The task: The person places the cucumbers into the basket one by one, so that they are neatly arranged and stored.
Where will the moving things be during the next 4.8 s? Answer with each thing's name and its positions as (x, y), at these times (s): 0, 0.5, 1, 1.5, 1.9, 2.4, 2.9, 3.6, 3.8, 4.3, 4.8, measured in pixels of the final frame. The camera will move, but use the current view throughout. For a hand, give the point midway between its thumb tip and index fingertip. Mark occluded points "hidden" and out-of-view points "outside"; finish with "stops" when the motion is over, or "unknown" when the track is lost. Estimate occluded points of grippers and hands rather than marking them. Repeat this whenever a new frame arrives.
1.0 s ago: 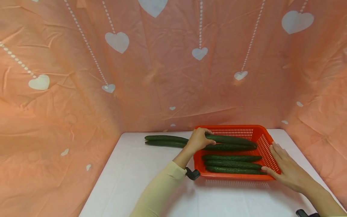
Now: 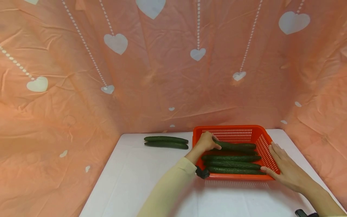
long green cucumber: (166, 145) (166, 145) (166, 145) (166, 145) (166, 145) (166, 145) (166, 145) (166, 150) (166, 151) (165, 152) (171, 146)
left hand: (219, 145) (216, 143) (195, 134) (176, 137) (167, 141) (159, 142) (157, 144) (155, 149) (154, 151) (153, 154) (158, 150)

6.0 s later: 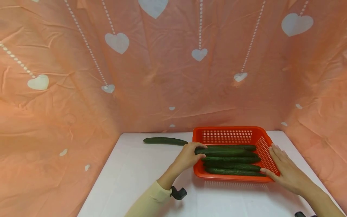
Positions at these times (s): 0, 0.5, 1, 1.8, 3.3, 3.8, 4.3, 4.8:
long green cucumber: (221, 153) (230, 155) (232, 157) (230, 159) stops
left hand: (205, 152) (217, 154) (220, 155) (199, 141) (159, 140) (152, 142) stops

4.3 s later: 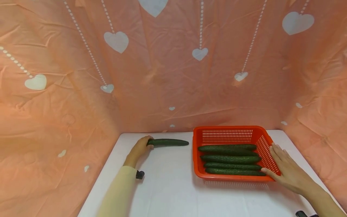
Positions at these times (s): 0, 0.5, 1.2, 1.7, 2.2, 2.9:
long green cucumber: (166, 142) (166, 142) (172, 139) (194, 145) (215, 151) (233, 160)
left hand: (152, 143) (150, 143) (154, 142) (174, 147) (193, 151) (213, 157)

